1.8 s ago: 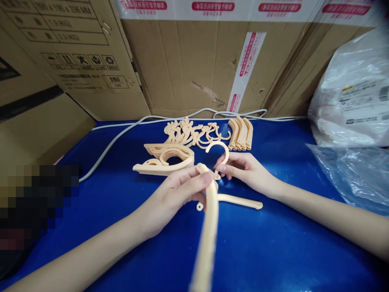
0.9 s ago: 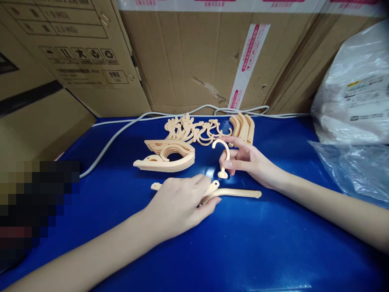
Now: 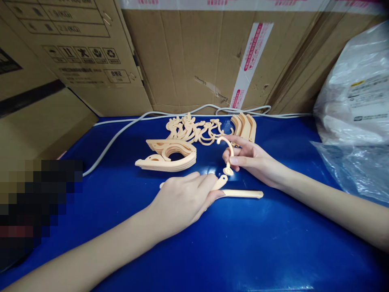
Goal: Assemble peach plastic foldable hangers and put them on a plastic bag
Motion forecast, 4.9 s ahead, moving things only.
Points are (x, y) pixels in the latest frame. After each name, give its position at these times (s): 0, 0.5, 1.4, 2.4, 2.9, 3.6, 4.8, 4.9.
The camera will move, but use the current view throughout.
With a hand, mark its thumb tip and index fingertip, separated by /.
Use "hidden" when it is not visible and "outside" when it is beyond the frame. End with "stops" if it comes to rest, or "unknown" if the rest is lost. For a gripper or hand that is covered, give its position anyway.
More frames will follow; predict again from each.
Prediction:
peach plastic hanger hook: (232, 151) (228, 156) (229, 157) (230, 158) (231, 158) (229, 162) (218, 162) (221, 162)
peach plastic hanger arm: (216, 184) (217, 185) (215, 186) (215, 186) (215, 187) (199, 190) (198, 205) (200, 203)
peach plastic hanger arm: (235, 193) (235, 193) (235, 193) (235, 193) (235, 193) (235, 193) (231, 209) (236, 198)
left hand: (224, 190)/(209, 192) (224, 193)/(212, 190) (219, 192)/(207, 191) (216, 190)/(215, 178) (215, 190)/(214, 181) (216, 184)/(211, 194) (216, 186)/(216, 185) (216, 187)/(217, 186)
right hand: (228, 162)/(219, 140) (225, 169)/(219, 144) (224, 169)/(218, 147) (223, 170)/(219, 149) (223, 170)/(219, 148) (221, 178)/(220, 144) (240, 203)/(238, 213) (244, 196)/(244, 207)

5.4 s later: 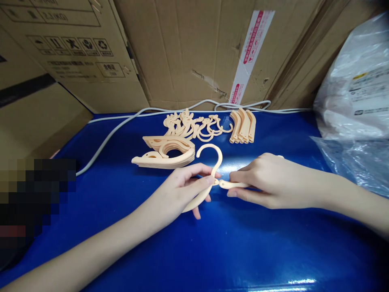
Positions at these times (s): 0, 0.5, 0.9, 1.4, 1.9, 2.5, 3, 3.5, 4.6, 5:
peach plastic hanger hook: (219, 157) (221, 159) (220, 160) (217, 158) (220, 158) (222, 163) (221, 162) (221, 163) (223, 163) (231, 169)
peach plastic hanger arm: (193, 204) (192, 208) (192, 209) (191, 209) (191, 209) (191, 211) (190, 213) (190, 213) (195, 211) (199, 206)
peach plastic hanger arm: (238, 185) (232, 184) (232, 186) (232, 191) (233, 189) (234, 186) (233, 190) (233, 191) (235, 192) (243, 188)
left hand: (218, 178)/(221, 183) (219, 178)/(225, 182) (222, 180)/(221, 185) (225, 181)/(217, 188) (220, 179)/(221, 184) (221, 183)/(224, 190) (223, 185)/(219, 193) (222, 183)/(219, 193) (223, 186)/(229, 199) (220, 199)/(213, 211)
right hand: (230, 194)/(244, 195) (227, 189)/(235, 188) (227, 191)/(236, 189) (226, 194)/(238, 197) (229, 195)/(241, 195) (228, 190)/(238, 190) (228, 195)/(237, 195) (227, 196)/(239, 199) (226, 196)/(238, 202) (227, 207)/(244, 194)

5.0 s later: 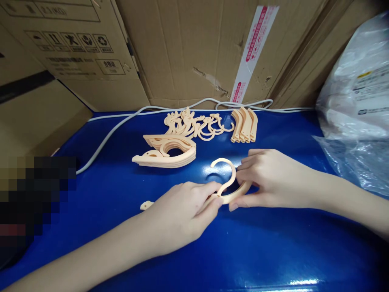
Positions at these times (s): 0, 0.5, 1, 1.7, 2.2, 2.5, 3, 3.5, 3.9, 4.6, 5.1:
peach plastic hanger hook: (233, 169) (231, 166) (222, 157) (228, 160) (229, 162) (229, 164) (228, 164) (230, 169) (230, 161) (230, 158) (231, 157)
peach plastic hanger arm: (201, 206) (203, 202) (206, 198) (227, 200) (230, 192) (230, 188) (225, 190) (230, 194) (226, 185) stops
peach plastic hanger arm: (244, 187) (238, 167) (228, 161) (232, 153) (232, 155) (230, 158) (235, 157) (237, 159) (237, 150) (239, 149) (239, 148)
small curved peach clip: hidden hidden hidden hidden hidden hidden hidden hidden hidden (165, 123) (192, 87)
left hand: (221, 198)/(214, 211) (220, 198)/(214, 200) (221, 196)/(216, 195) (219, 200)/(217, 196) (214, 194)/(222, 189) (214, 192)/(220, 188) (216, 192)/(219, 189) (168, 108)/(166, 112) (173, 122)/(166, 124) (170, 114)/(168, 117) (192, 101)/(188, 104)
right hand: (228, 207)/(246, 194) (228, 199)/(221, 153) (230, 172)/(220, 167) (243, 166)/(239, 170) (245, 159)/(230, 156) (243, 161)/(230, 159) (229, 197)/(234, 193) (230, 197)/(230, 203) (227, 186)/(224, 187) (224, 187)/(217, 178) (225, 187)/(215, 179)

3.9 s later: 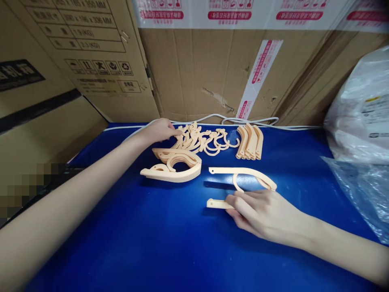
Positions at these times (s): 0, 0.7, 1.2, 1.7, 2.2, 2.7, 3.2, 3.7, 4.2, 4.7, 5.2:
small curved peach clip: hidden (174, 136) (203, 118) (210, 206) (212, 204) (212, 208) (214, 209) (211, 211) (210, 213) stops
left hand: (181, 136)/(174, 137) (178, 128)/(176, 131) (202, 129)/(199, 131) (215, 205)/(207, 215) (215, 205)/(207, 220) (215, 209)/(202, 218) (214, 211)/(199, 217) (215, 211)/(203, 218) (215, 212)/(201, 222) (215, 212)/(201, 222) (213, 210)/(203, 219)
right hand: (232, 208)/(229, 207) (229, 207)/(222, 196) (230, 208)/(220, 197) (234, 210)/(229, 204) (232, 209)/(229, 203) (231, 212)/(228, 204) (228, 212)/(238, 215) (229, 213)/(238, 215) (229, 214)/(240, 216) (229, 213)/(239, 215) (230, 214)/(230, 207)

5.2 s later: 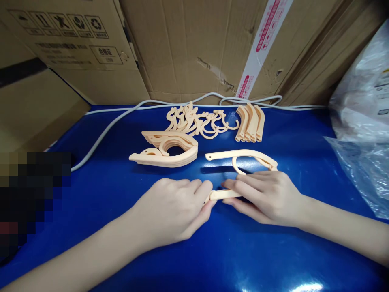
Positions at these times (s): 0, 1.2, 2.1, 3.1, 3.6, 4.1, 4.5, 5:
peach plastic hanger hook: (235, 164) (232, 158) (234, 157) (230, 157) (230, 158) (225, 185) (227, 191) (221, 197)
peach plastic hanger arm: (235, 193) (248, 204) (239, 221) (236, 206) (235, 204) (236, 212) (237, 214) (208, 220)
peach plastic hanger arm: (243, 152) (240, 149) (240, 149) (236, 151) (236, 151) (230, 175) (231, 181) (237, 212)
small curved peach clip: (207, 199) (214, 217) (218, 194) (231, 198) (219, 198) (218, 196) (217, 192) (218, 188)
left hand: (210, 195)/(199, 204) (202, 216)/(203, 220) (212, 199)/(223, 198) (218, 212)/(227, 199) (216, 211)/(225, 205) (214, 206)/(220, 208) (211, 204)/(219, 209) (221, 204)/(213, 194)
right hand: (229, 198)/(228, 190) (249, 157)/(246, 159) (246, 161)/(239, 161) (243, 160)/(243, 161) (242, 162)/(243, 164) (238, 181)/(241, 187) (238, 186)/(240, 191) (241, 199)/(242, 200)

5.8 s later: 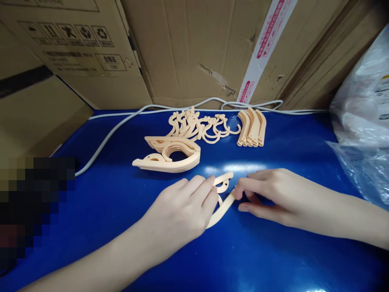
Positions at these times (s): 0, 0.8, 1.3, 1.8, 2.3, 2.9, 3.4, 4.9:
peach plastic hanger arm: (218, 180) (216, 176) (217, 179) (220, 183) (221, 186) (220, 186) (224, 186) (218, 185)
peach plastic hanger arm: (220, 212) (217, 205) (216, 209) (218, 210) (218, 213) (217, 215) (227, 212) (210, 229)
small curved peach clip: hidden hidden (198, 126) (250, 142) (271, 168) (261, 185) (261, 206) (257, 193)
small curved peach clip: hidden hidden hidden (217, 144) (232, 166) stops
left hand: (213, 194)/(215, 192) (210, 191)/(215, 188) (209, 192)/(216, 188) (211, 195)/(217, 190) (209, 197)/(218, 192) (213, 198)/(219, 196) (238, 221)/(227, 211) (219, 210)/(224, 196)
right hand: (241, 207)/(240, 206) (198, 125)/(206, 125) (197, 120)/(208, 125) (254, 140)/(261, 148) (267, 168)/(281, 181) (265, 184)/(280, 201) (265, 203)/(271, 219) (258, 200)/(239, 195)

